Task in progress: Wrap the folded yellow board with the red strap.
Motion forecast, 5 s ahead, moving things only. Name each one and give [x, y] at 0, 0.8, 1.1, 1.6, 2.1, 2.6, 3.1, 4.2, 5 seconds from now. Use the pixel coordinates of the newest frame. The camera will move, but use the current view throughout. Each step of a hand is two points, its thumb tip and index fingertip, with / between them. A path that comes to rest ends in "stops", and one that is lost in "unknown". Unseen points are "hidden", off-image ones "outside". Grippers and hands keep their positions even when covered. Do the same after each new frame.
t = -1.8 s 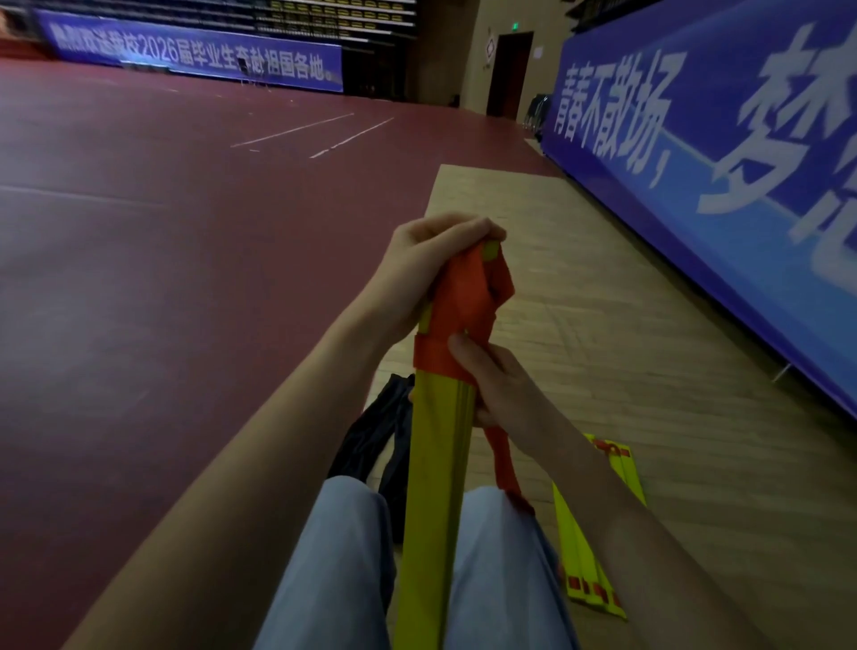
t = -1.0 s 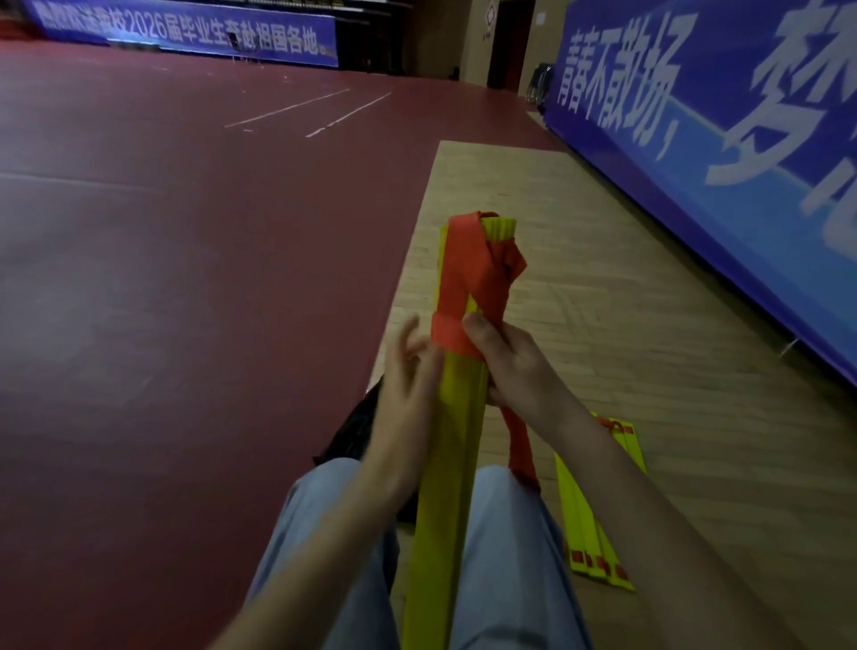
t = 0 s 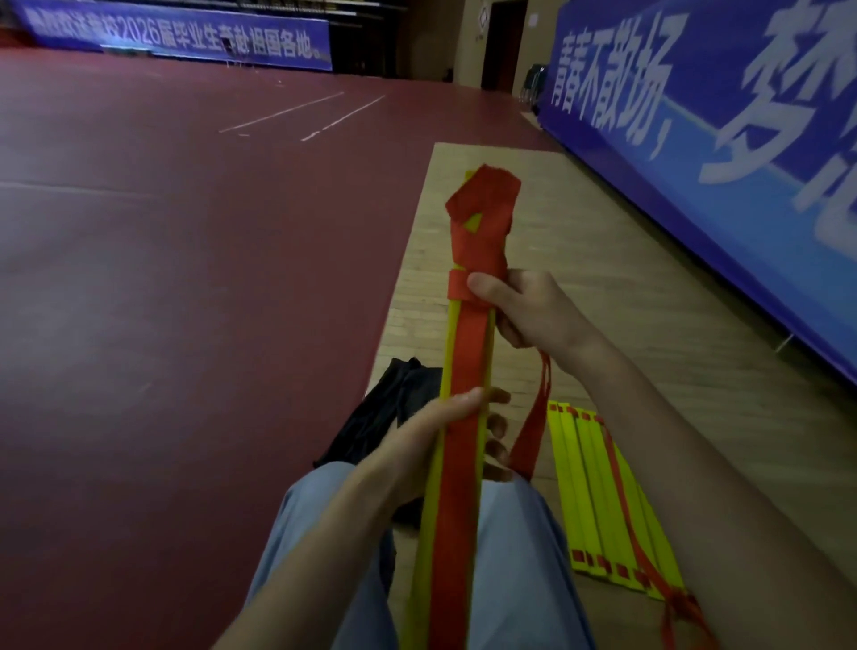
folded yellow slat board: [462, 409] [464, 403] [472, 404] [470, 385] [451, 443] [475, 427] [472, 400] [454, 404] [448, 432]
red strap: [479, 261] [467, 268] [481, 249] [490, 245] [461, 310] [488, 304] [502, 277] [473, 295] [473, 319]
left hand: [498, 393]/[507, 398] [504, 420]/[526, 387] [509, 383]/[477, 354] unknown
right hand: [468, 271]/[490, 310] [470, 297]/[471, 328] [480, 263]/[488, 289] [476, 268]/[454, 305] [463, 327]/[459, 341] [501, 327]/[457, 354] [498, 259]/[525, 302] [455, 305]/[462, 318] [462, 339]/[469, 359]

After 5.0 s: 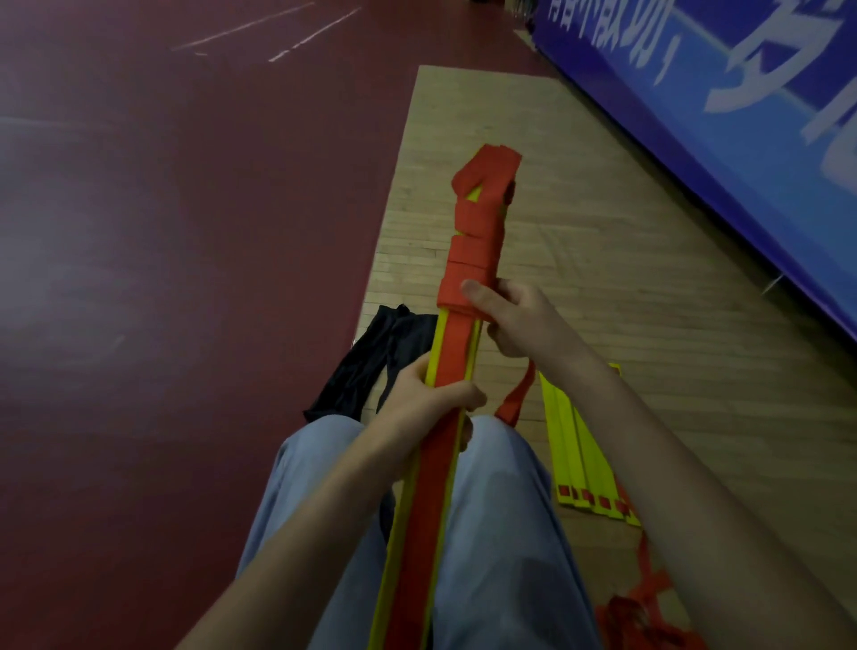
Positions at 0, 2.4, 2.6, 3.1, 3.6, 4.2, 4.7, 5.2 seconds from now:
folded yellow slat board: [446, 389] [493, 363] [490, 365] [507, 375] [496, 382] [486, 382] [481, 396] [503, 357]
red strap: [473, 261] [512, 246] [509, 248] [528, 267] [507, 269] [499, 274] [495, 290] [520, 254]
left hand: [491, 400]/[471, 374] [529, 382]/[524, 370] [542, 400]/[528, 370] [562, 416]/[548, 384] [563, 414]/[561, 403] [533, 421]/[550, 395] [522, 414]/[513, 412] [538, 382]/[528, 377]
right hand: [460, 285]/[469, 307] [487, 294]/[495, 303] [485, 289]/[494, 304] [501, 318]/[510, 329] [493, 324]/[504, 350] [502, 340]/[509, 364] [489, 343]/[484, 349] [531, 311]/[534, 341]

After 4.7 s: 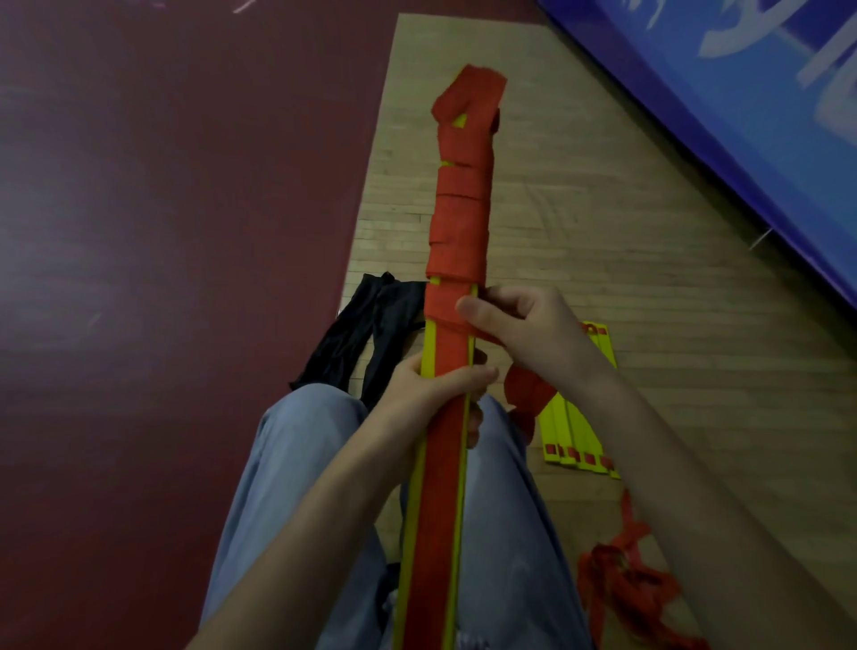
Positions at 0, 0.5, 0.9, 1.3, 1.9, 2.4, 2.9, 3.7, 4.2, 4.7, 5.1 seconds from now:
folded yellow slat board: [449, 355] [469, 314] [481, 288] [506, 298] [500, 333] [497, 361] [502, 377] [490, 345] [499, 349] [494, 348] [478, 351]
red strap: [459, 241] [482, 198] [485, 192] [537, 194] [522, 224] [521, 248] [536, 269] [519, 238] [534, 235] [525, 232] [487, 235]
left hand: [492, 373]/[483, 371] [508, 339]/[497, 334] [535, 321]/[525, 296] [547, 348]/[543, 340] [525, 359]/[554, 362] [551, 408]/[533, 410] [543, 413]/[518, 390] [537, 388]/[507, 364] [531, 402]/[538, 397] [525, 410]/[545, 403] [529, 420]/[512, 387]
right hand: [455, 300]/[449, 305] [494, 261]/[500, 294] [537, 286]/[553, 309] [546, 298]/[513, 292] [517, 295]/[463, 297] [486, 317]/[487, 326] [495, 320]/[521, 354] [497, 305]/[503, 326] [498, 310]/[502, 337] [512, 337]/[477, 346] [479, 316]/[479, 334]

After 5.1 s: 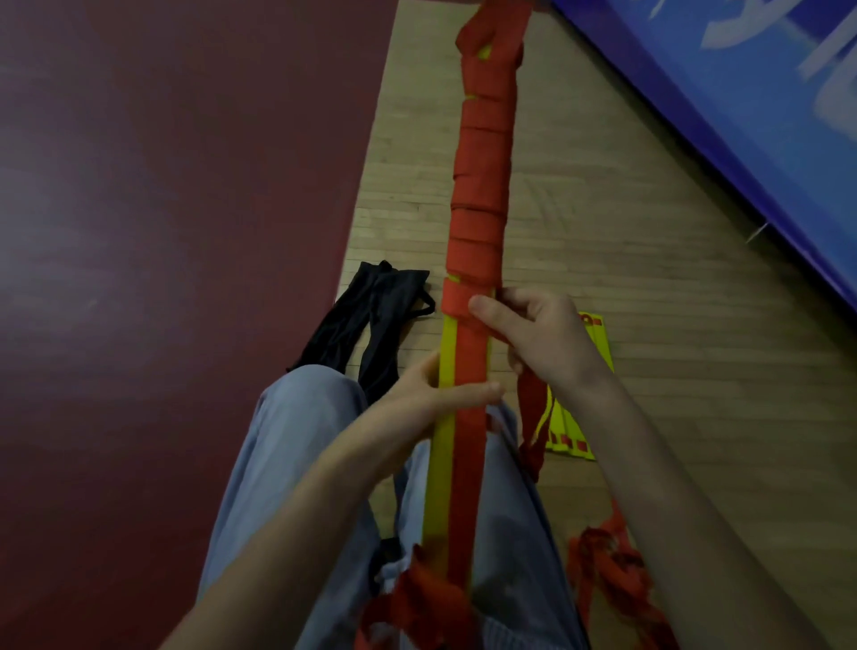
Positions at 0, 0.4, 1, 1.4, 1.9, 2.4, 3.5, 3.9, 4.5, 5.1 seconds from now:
folded yellow slat board: [467, 328] [472, 344] [482, 337] [478, 328] [480, 334] [473, 335] [477, 328] [467, 317] [466, 323] [460, 309]
red strap: [478, 214] [510, 224] [522, 212] [528, 216] [509, 217] [506, 216] [504, 211] [503, 205] [502, 203] [472, 208]
left hand: [515, 394]/[500, 364] [503, 407]/[529, 387] [512, 415]/[508, 394] [505, 384]/[476, 340] [502, 429]/[526, 374] [515, 407]/[498, 392] [507, 407]/[509, 395] [489, 377]/[475, 334] [493, 414]/[489, 367] [508, 387]/[489, 361]
right hand: [470, 295]/[469, 312] [481, 319]/[442, 309] [483, 280]/[483, 298] [483, 278]/[485, 304] [509, 308]/[456, 297] [467, 303]/[480, 308] [471, 324]/[475, 339] [459, 302]/[459, 317] [486, 294]/[495, 315] [460, 311]/[451, 301]

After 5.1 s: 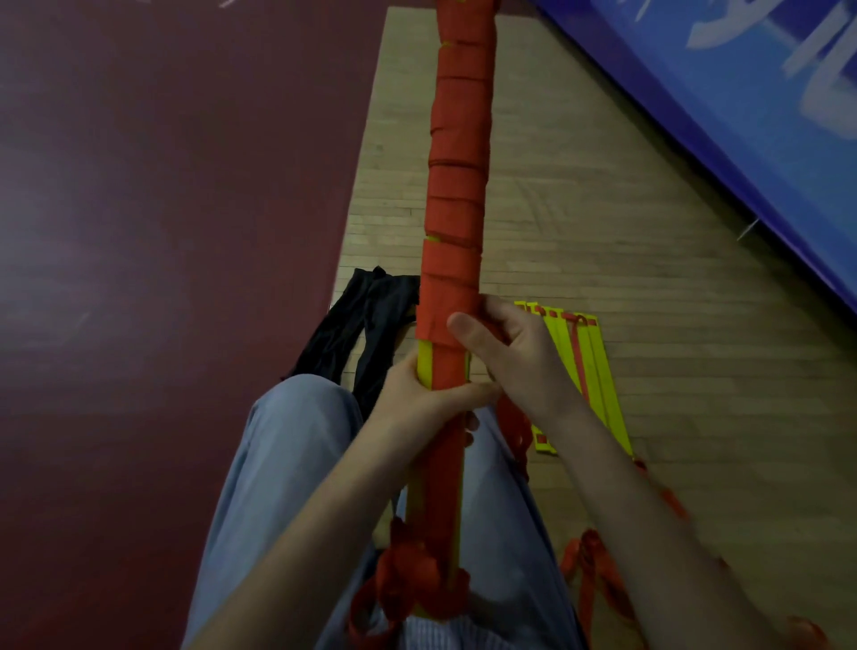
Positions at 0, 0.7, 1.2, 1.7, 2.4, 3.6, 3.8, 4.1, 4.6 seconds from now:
folded yellow slat board: [447, 315] [479, 329] [441, 324] [397, 345] [397, 345] [389, 331] [407, 324] [407, 351] [411, 335]
red strap: [455, 214] [477, 207] [445, 226] [378, 249] [375, 254] [368, 243] [387, 237] [362, 252] [404, 254]
left hand: [498, 392]/[478, 367] [531, 385]/[527, 355] [466, 344]/[468, 318] [416, 290]/[416, 260] [428, 284]/[418, 281] [419, 286]/[434, 233] [440, 270]/[434, 260] [433, 304]/[416, 292] [452, 315]/[465, 259]
right hand: [447, 317]/[438, 307] [451, 295]/[464, 286] [426, 339]/[431, 306] [408, 395]/[400, 377] [402, 396]/[401, 400] [400, 402]/[428, 417] [410, 385]/[418, 401] [415, 386]/[457, 402] [408, 417]/[406, 419]

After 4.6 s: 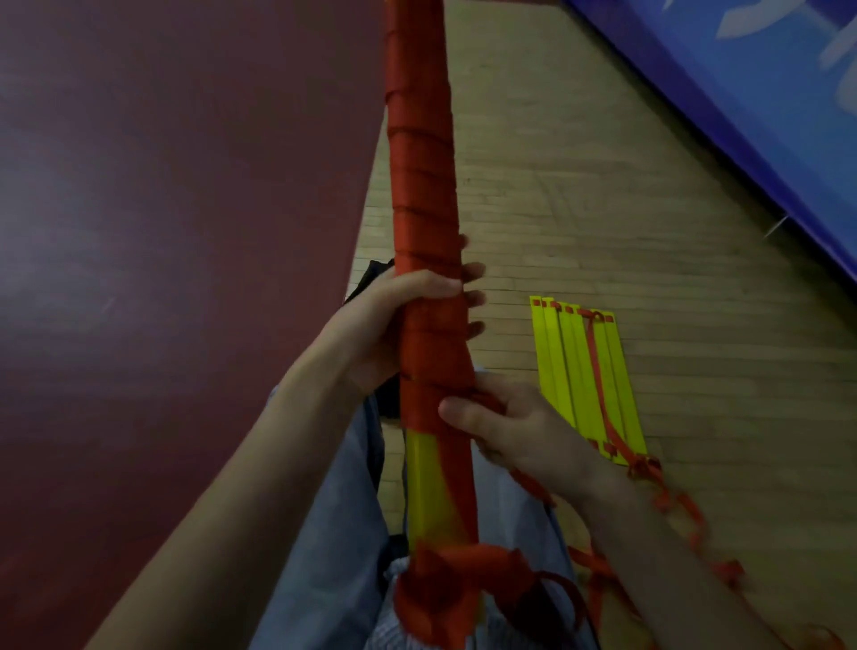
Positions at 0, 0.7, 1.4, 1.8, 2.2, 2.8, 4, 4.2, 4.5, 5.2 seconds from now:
folded yellow slat board: [433, 322] [456, 298] [407, 324] [446, 316] [438, 318] [472, 315] [465, 308] [481, 310] [451, 310] [405, 280]
red strap: [427, 241] [460, 237] [388, 251] [448, 250] [435, 252] [482, 256] [463, 249] [480, 251] [453, 257] [403, 259]
left hand: [474, 302]/[487, 247] [501, 325]/[472, 288] [466, 331]/[442, 324] [496, 364]/[483, 332] [483, 368]/[489, 345] [518, 368]/[538, 301] [510, 329]/[499, 297] [527, 318]/[526, 292] [515, 351]/[499, 305] [459, 322]/[444, 285]
right hand: [427, 403]/[425, 405] [408, 421]/[425, 401] [416, 416]/[424, 427] [453, 425]/[470, 434] [454, 417]/[429, 436] [492, 435]/[420, 444] [484, 428]/[428, 451] [473, 415]/[394, 441] [425, 440]/[440, 436] [458, 451]/[481, 467]

